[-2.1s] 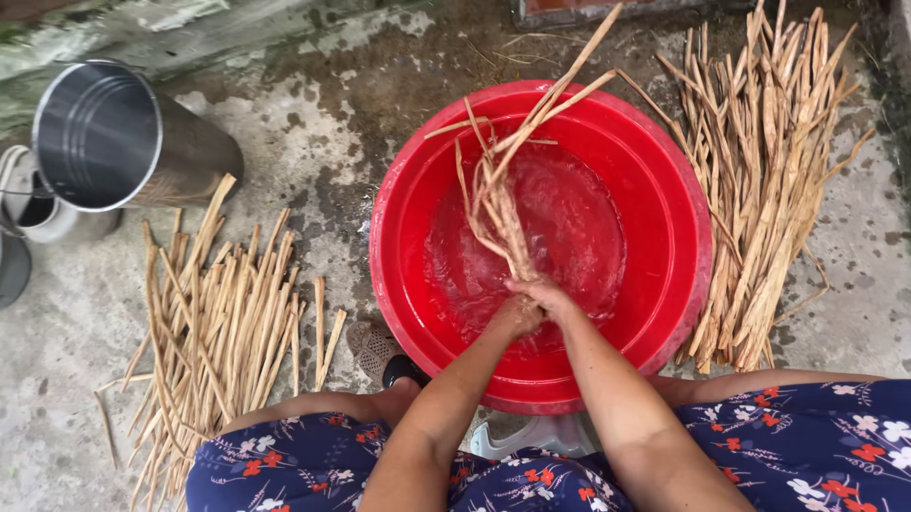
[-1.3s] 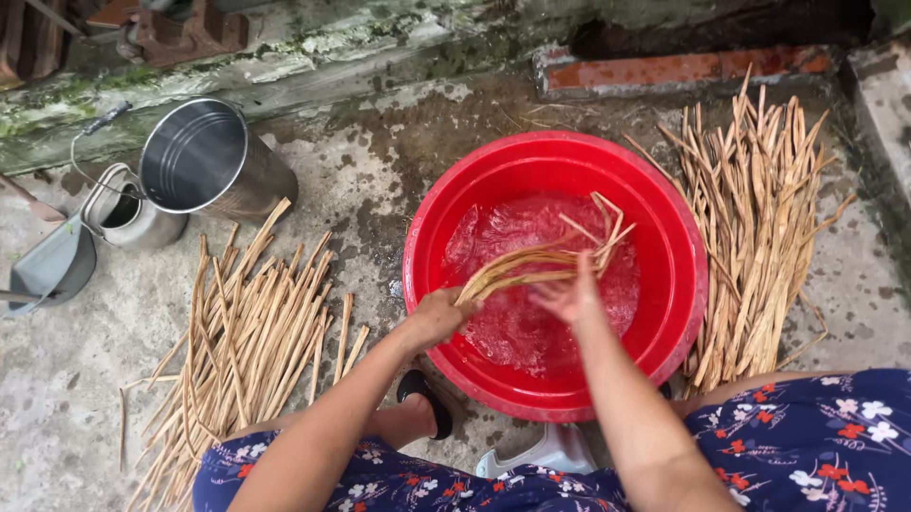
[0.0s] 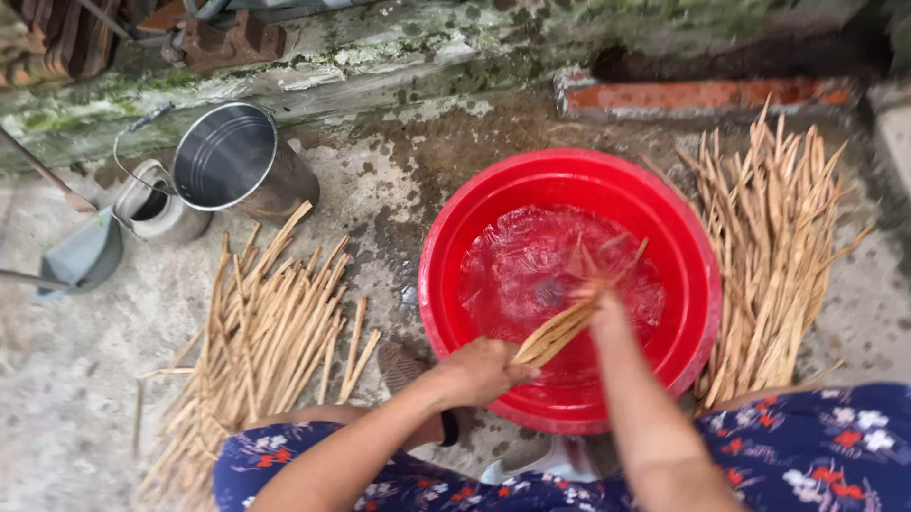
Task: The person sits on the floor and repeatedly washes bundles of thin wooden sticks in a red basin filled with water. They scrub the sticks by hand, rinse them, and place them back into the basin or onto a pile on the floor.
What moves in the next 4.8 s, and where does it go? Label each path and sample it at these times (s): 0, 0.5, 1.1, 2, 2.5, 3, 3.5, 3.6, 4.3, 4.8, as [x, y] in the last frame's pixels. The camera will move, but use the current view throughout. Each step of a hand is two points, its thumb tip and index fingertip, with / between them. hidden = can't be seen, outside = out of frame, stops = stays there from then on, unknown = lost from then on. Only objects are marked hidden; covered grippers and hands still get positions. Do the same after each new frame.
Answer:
bundle of thin tan sticks: [576, 313] [523, 253] [525, 250] [509, 261] [516, 268] [513, 273] [559, 298] [566, 304] [530, 280] [494, 245]
left hand: [526, 375]/[514, 376] [510, 321]/[493, 327] [474, 304]/[457, 314] [453, 297]/[445, 288] [501, 368]/[489, 359] [526, 389]/[519, 382] [514, 373]/[489, 360] [494, 369]/[471, 355] [509, 363]/[488, 353] [425, 290]/[414, 287]
right hand: [592, 266]/[587, 269] [486, 279]/[484, 278] [607, 263]/[570, 283] [652, 325]/[629, 326] [552, 335]/[559, 331] [519, 343]/[537, 349] [555, 272]/[549, 271] [580, 266]/[568, 269] [521, 272]/[518, 271] [623, 281]/[585, 299]

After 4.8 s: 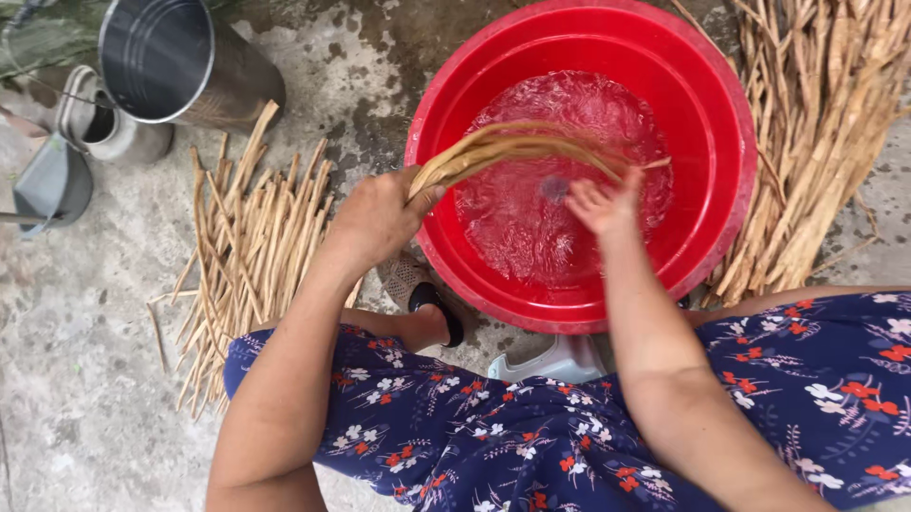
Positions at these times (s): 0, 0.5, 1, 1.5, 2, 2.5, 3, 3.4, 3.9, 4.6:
bundle of thin tan sticks: [512, 142] [575, 201] [499, 136] [544, 233] [536, 152] [560, 145] [522, 151] [580, 184] [519, 117] [516, 134]
left hand: [444, 197]/[431, 193] [524, 272]/[492, 272] [451, 199]/[435, 213] [468, 277]/[449, 283] [484, 227]/[479, 220] [504, 222]/[487, 239] [557, 270]/[546, 259] [527, 262]/[502, 253] [465, 184]/[457, 194] [452, 197]/[438, 209]
right hand: [645, 166]/[604, 187] [576, 165]/[571, 162] [576, 148]/[540, 172] [624, 181]/[609, 184] [638, 205]/[636, 212] [587, 220]/[586, 218] [516, 236]/[528, 237] [573, 150]/[564, 153] [533, 142]/[505, 159] [616, 143]/[583, 166]

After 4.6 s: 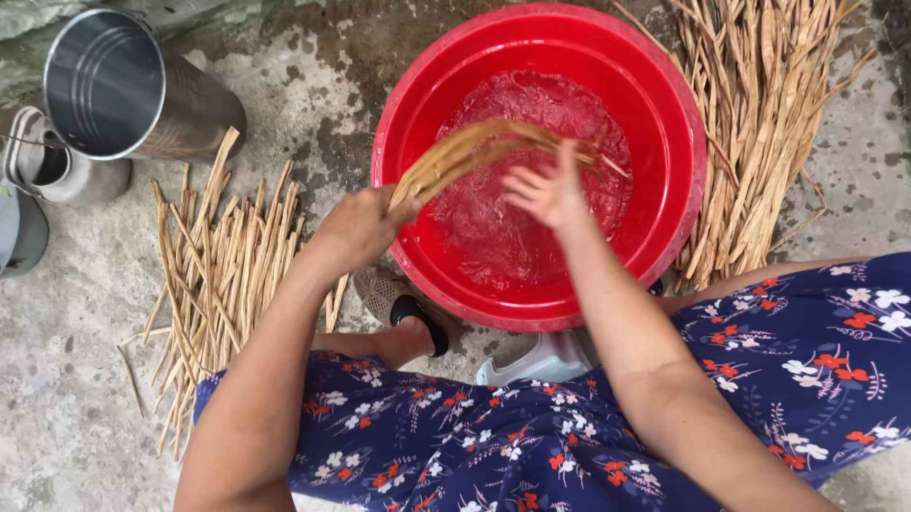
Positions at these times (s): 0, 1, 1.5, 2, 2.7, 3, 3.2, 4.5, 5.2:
bundle of thin tan sticks: [477, 142] [518, 140] [514, 152] [499, 147] [458, 140] [705, 92] [799, 124] hidden hidden
bundle of thin tan sticks: hidden hidden hidden hidden hidden hidden hidden [330, 318] [358, 316]
left hand: [420, 210]/[408, 222] [454, 226]/[444, 225] [503, 277]/[495, 282] [539, 253]/[530, 249] [434, 72]/[441, 88] unknown
right hand: [575, 143]/[548, 167] [586, 207]/[587, 201] [514, 243]/[519, 238] [494, 225]/[498, 222] [519, 210]/[517, 185] [687, 120]/[689, 97] [768, 152]/[792, 131] [561, 230]/[558, 207] [586, 257]/[584, 242]

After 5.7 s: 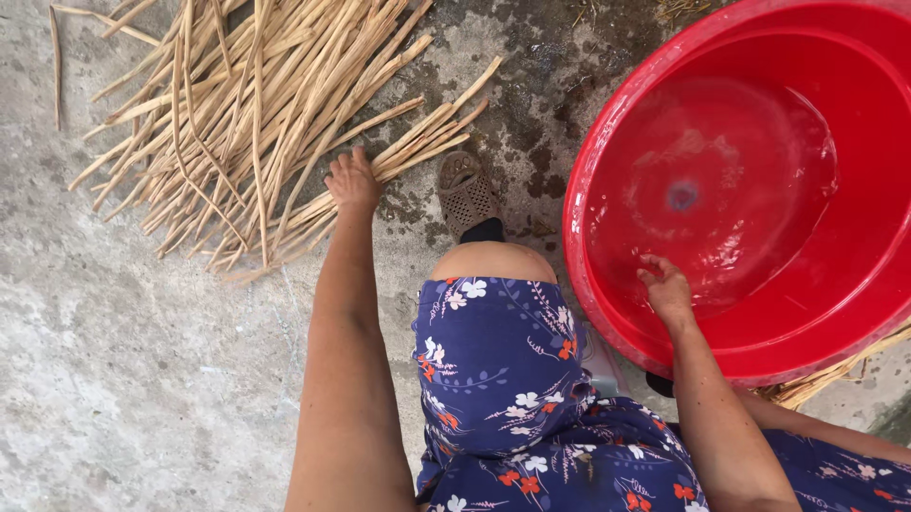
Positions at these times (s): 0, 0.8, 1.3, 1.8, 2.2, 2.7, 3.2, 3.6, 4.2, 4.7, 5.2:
bundle of thin tan sticks: [387, 164] [527, 31] [664, 77] [645, 142] [645, 126] [652, 132] [662, 153] [694, 221] [689, 182] [653, 218] [677, 198]
left hand: [380, 175]/[358, 148] [454, 92]/[475, 46] [624, 174]/[642, 135] [600, 207]/[576, 159] [633, 228]/[605, 219] [613, 237]/[599, 251] [573, 219]/[566, 205] [628, 272]/[614, 247] [623, 199]/[584, 192] [673, 261]/[623, 229] [623, 258]/[586, 249]
right hand: [640, 272]/[645, 259] [627, 226]/[628, 213] [683, 234]/[693, 224] [671, 220]/[686, 214] [605, 231]/[610, 221] [590, 237]/[584, 230] [625, 193]/[634, 189] [681, 194]/[672, 187] [667, 151]/[637, 154] [729, 236]/[701, 221] [644, 168]/[635, 165]

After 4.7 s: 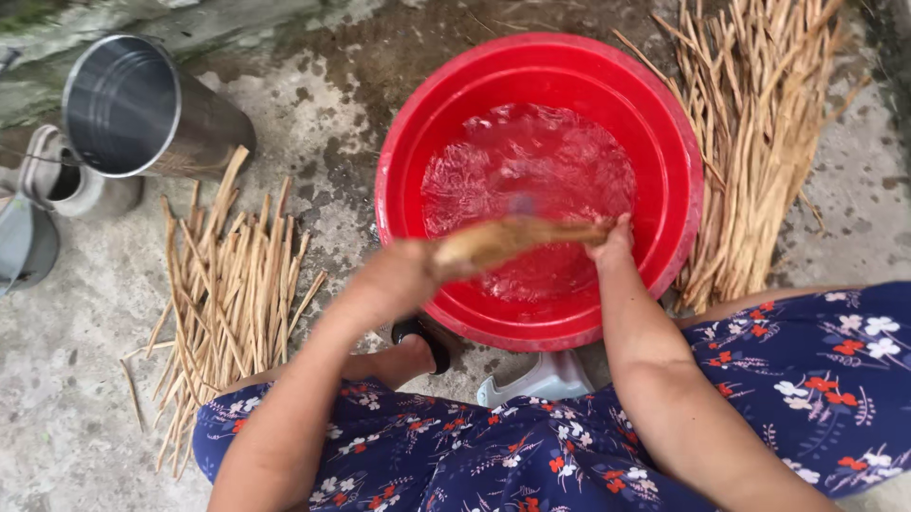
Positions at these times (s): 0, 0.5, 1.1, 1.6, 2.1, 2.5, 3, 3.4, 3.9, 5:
bundle of thin tan sticks: [512, 238] [528, 211] [497, 190] [560, 238] [504, 184] [550, 234] [492, 164] [491, 153] [520, 188] [491, 127]
left hand: [469, 266]/[443, 267] [518, 279]/[497, 291] [441, 234]/[427, 241] [535, 315]/[510, 317] [482, 251]/[477, 261] [513, 282]/[505, 276] [503, 253]/[497, 249] [479, 244]/[457, 243] [558, 275]/[544, 270] [549, 201]/[554, 197]
right hand: [624, 200]/[599, 205] [497, 208]/[493, 210] [596, 193]/[573, 216] [552, 201]/[551, 206] [477, 197]/[469, 202] [596, 173]/[575, 181] [513, 256]/[523, 241] [598, 232]/[608, 222] [519, 229]/[515, 230] [500, 166]/[509, 151]

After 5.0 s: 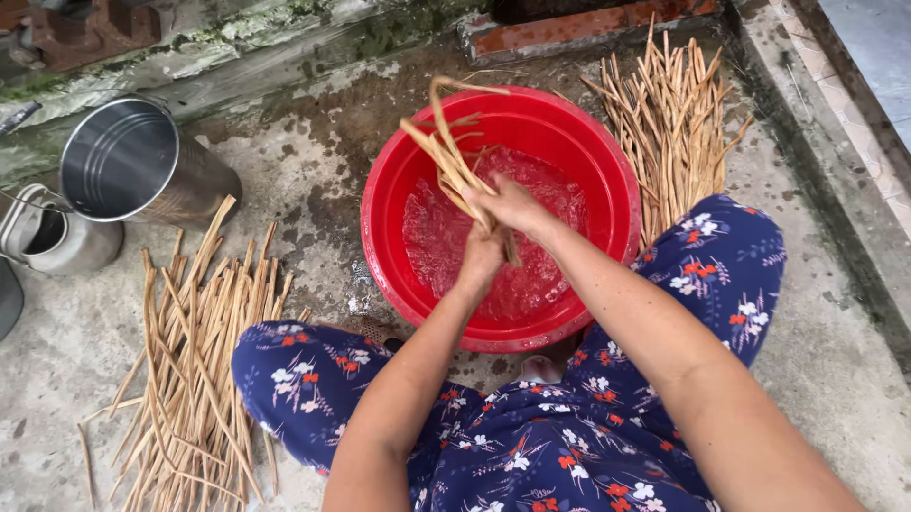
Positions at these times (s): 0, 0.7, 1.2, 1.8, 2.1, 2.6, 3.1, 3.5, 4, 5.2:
bundle of thin tan sticks: [458, 171] [448, 156] [459, 183] [460, 179] [508, 186] [462, 178] [469, 180] [483, 189] [527, 159] [503, 188]
left hand: [513, 230]/[517, 228] [470, 193]/[503, 184] [471, 196]/[499, 189] [468, 189]/[487, 200] [512, 218]/[520, 246] [451, 193]/[488, 191] [467, 193]/[496, 191] [481, 201]/[497, 201] [504, 191]/[510, 179] [494, 203]/[515, 217]
right hand: [468, 201]/[475, 190] [489, 191]/[497, 170] [485, 201]/[492, 187] [477, 199]/[474, 183] [485, 192]/[481, 187] [456, 198]/[455, 186] [481, 192]/[472, 179] [486, 187]/[478, 181] [499, 161]/[496, 165] [489, 176]/[478, 183]

